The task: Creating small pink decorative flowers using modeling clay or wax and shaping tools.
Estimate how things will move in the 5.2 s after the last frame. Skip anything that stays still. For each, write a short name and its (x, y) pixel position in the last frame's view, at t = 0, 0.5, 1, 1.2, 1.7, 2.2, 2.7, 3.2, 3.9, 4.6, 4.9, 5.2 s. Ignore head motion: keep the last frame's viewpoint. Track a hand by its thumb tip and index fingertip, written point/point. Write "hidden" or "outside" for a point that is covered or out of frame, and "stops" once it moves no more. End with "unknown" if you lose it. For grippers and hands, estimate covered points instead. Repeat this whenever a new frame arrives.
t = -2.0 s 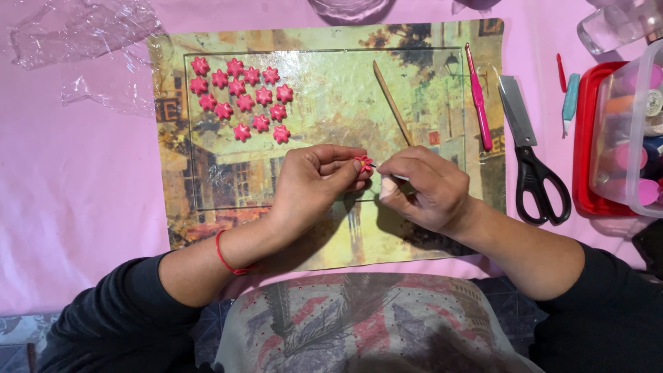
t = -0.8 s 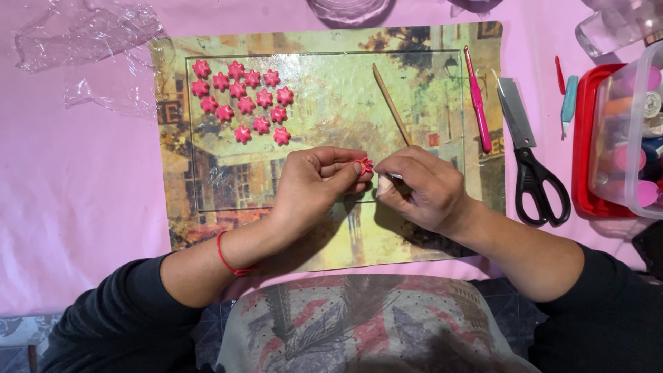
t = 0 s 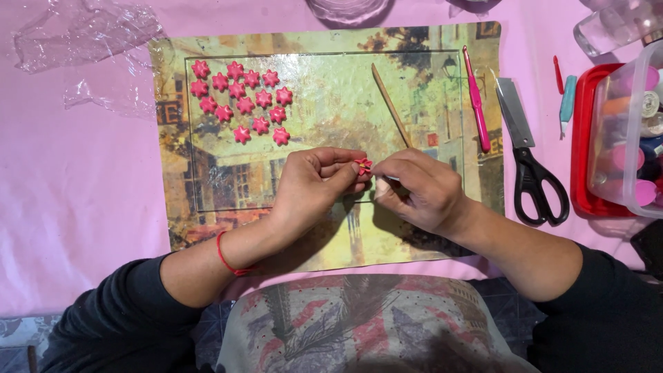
pink clay flower: (364, 166) (364, 165) (364, 166) (363, 166) (364, 166) (363, 164) (346, 167) hidden hidden hidden outside outside
small metal needle tool: (386, 176) (387, 176) (387, 176) (386, 176) (389, 173) (421, 155) hidden hidden (437, 98) (435, 100) (483, 86) (522, 75)
left hand: (359, 164)/(363, 156) (358, 165)/(363, 156) (357, 164)/(362, 155) (358, 165)/(364, 155) (359, 164)/(364, 155) (361, 160)/(364, 155) (351, 166)/(352, 152) outside outside outside (233, 4)/(252, 6) (279, 102)/(282, 103)
right hand: (371, 178)/(372, 175) (373, 178)/(374, 173) (371, 177)/(372, 174) (371, 176)/(372, 174) (373, 173)/(375, 171) (410, 161)/(415, 156) (428, 115)/(426, 105) (443, 106)/(442, 99) (440, 107)/(439, 98) (438, 108)/(439, 99) (462, 94)/(470, 85) (525, 81)/(526, 76)

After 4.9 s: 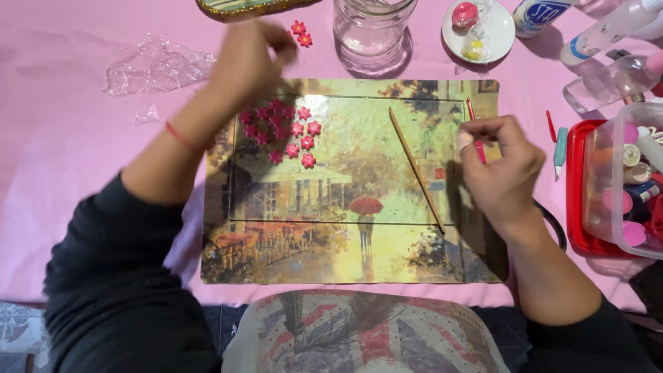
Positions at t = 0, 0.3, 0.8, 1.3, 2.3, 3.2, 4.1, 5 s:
pink clay flower: (314, 128) hidden hidden hidden hidden hidden (363, 201) (363, 204)
small metal needle tool: (482, 128) (516, 122) (521, 130) hidden hidden (499, 147) stops
pink crochet hook: (478, 143) (478, 143) (478, 143) (478, 143) (506, 154) (373, 200) (447, 246) (399, 236)
left hand: (283, 55)/(297, 57) (310, 132)/(312, 133) (304, 136)/(313, 143) (305, 124)/(318, 113) (386, 177)/(386, 170) (338, 136)/(416, 153) (334, 127)/(432, 155) (338, 137)/(431, 164)
right hand: (464, 134)/(470, 126) (519, 127)/(520, 123) (524, 135)/(525, 131) (509, 130)/(513, 130) (484, 156)/(494, 149) (356, 202)/(359, 190) (448, 270)/(416, 229) (389, 245)/(379, 228)

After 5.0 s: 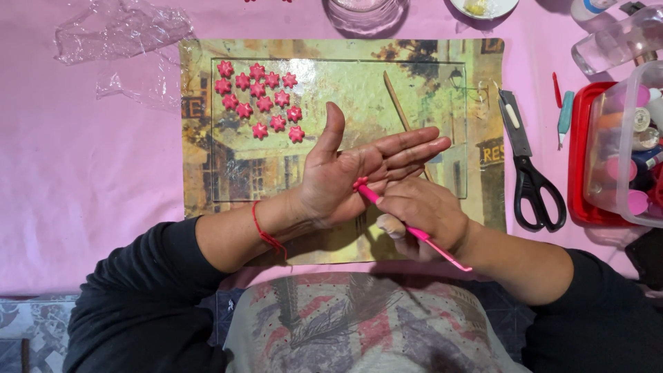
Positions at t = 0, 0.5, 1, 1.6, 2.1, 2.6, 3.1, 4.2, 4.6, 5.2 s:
pink crochet hook: (411, 228) (431, 221) (427, 213) (441, 217) (431, 215) (434, 212) (434, 219) (437, 209) (430, 212) (422, 194)
left hand: (331, 107)/(435, 136) (338, 99)/(432, 138) (333, 100)/(435, 137) (352, 110)/(439, 142) (343, 104)/(439, 145) (350, 108)/(441, 149) (347, 106)/(445, 151) (345, 102)/(440, 147) (349, 107)/(442, 152) (353, 114)/(439, 155)
right hand: (390, 228)/(378, 208) (404, 220)/(393, 204) (406, 205)/(393, 193) (415, 214)/(402, 195) (407, 210)/(395, 194) (408, 210)/(393, 192) (410, 217)/(397, 198) (414, 205)/(398, 194) (405, 212)/(391, 199) (396, 190)/(381, 188)

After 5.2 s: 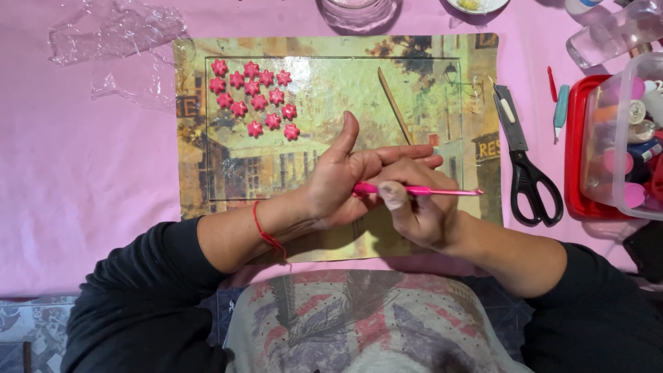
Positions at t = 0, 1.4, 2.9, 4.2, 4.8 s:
pink clay flower: (358, 190) (361, 183) (360, 175) (356, 170) (355, 166)
pink crochet hook: (416, 190) (463, 185) (419, 176) (508, 98) (508, 98)
long wooden stick: (397, 110) (397, 110) (397, 110) (402, 128) (638, 362)
left hand: (347, 110)/(434, 151) (342, 101)/(430, 141) (316, 99)/(416, 109) (308, 91)/(423, 110) (307, 91)/(419, 106)
right hand: (390, 186)/(376, 184) (435, 189)/(418, 176) (389, 172)/(384, 171) (425, 159)/(432, 171) (642, 350)/(652, 336)

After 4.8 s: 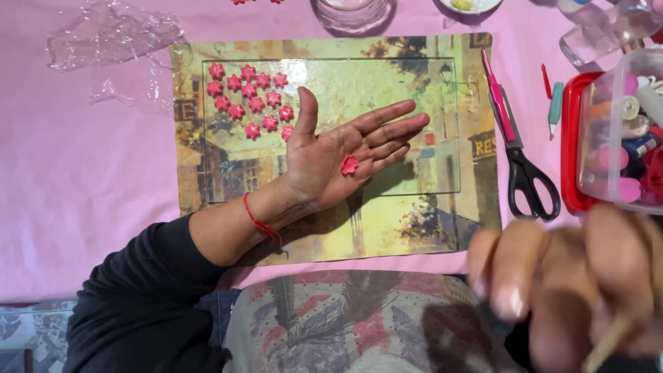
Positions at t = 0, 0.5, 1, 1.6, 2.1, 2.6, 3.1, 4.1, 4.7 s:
pink clay flower: (349, 165) (353, 163) (352, 166) (352, 167) (353, 171) (369, 161) (376, 145) (361, 141) (366, 147)
pink crochet hook: (499, 98) (499, 98) (499, 98) (499, 98) (499, 98) (499, 98) (499, 98) (499, 98) (495, 81)
long wooden stick: (611, 342) (537, 256) (501, 213) (470, 212) (444, 232) (492, 205) (475, 188) (415, 122) (415, 122)
left hand: (300, 91)/(411, 105) (307, 91)/(413, 109) (307, 91)/(415, 111) (311, 92)/(417, 114) (316, 96)/(420, 120) (348, 99)/(404, 126) (370, 139)/(380, 140) (363, 142)/(365, 138) (363, 141)/(368, 141)
right hand: (627, 336)/(636, 323) (647, 366)/outside (424, 208)/(425, 187) (394, 192)/(392, 176) (382, 199)/(377, 185) (405, 187)/(405, 167) (401, 162)/(401, 155) (552, 79)/(541, 76) (505, 116)/(508, 109)

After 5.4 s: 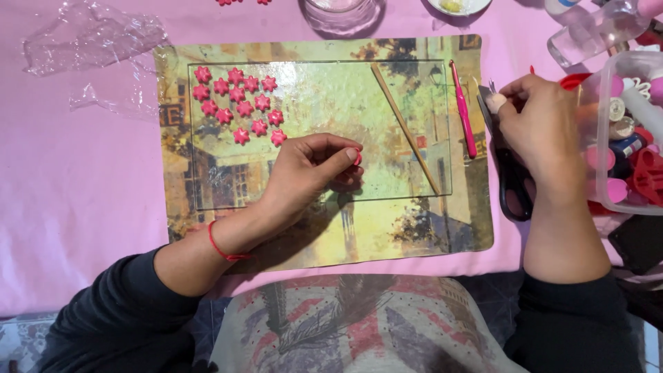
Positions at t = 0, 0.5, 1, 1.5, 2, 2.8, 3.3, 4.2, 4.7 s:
small metal needle tool: (493, 89) (440, 115) (375, 147) (365, 152) (363, 155) (359, 155) (379, 146) (360, 153) (359, 155)
left hand: (355, 150)/(359, 150) (356, 155)/(360, 151) (353, 152)/(355, 146) (354, 160)/(357, 155) (350, 162)/(355, 158) (351, 159)/(356, 158) (348, 157)/(354, 153) (345, 152)/(343, 147) (344, 153)/(342, 146)
right hand: (498, 99)/(504, 92) (479, 111)/(470, 81) (378, 142)/(375, 142) (370, 146)/(366, 148) (368, 151)/(365, 152) (363, 147)/(360, 151) (383, 143)/(378, 145) (363, 162)/(366, 150) (363, 164)/(366, 152)

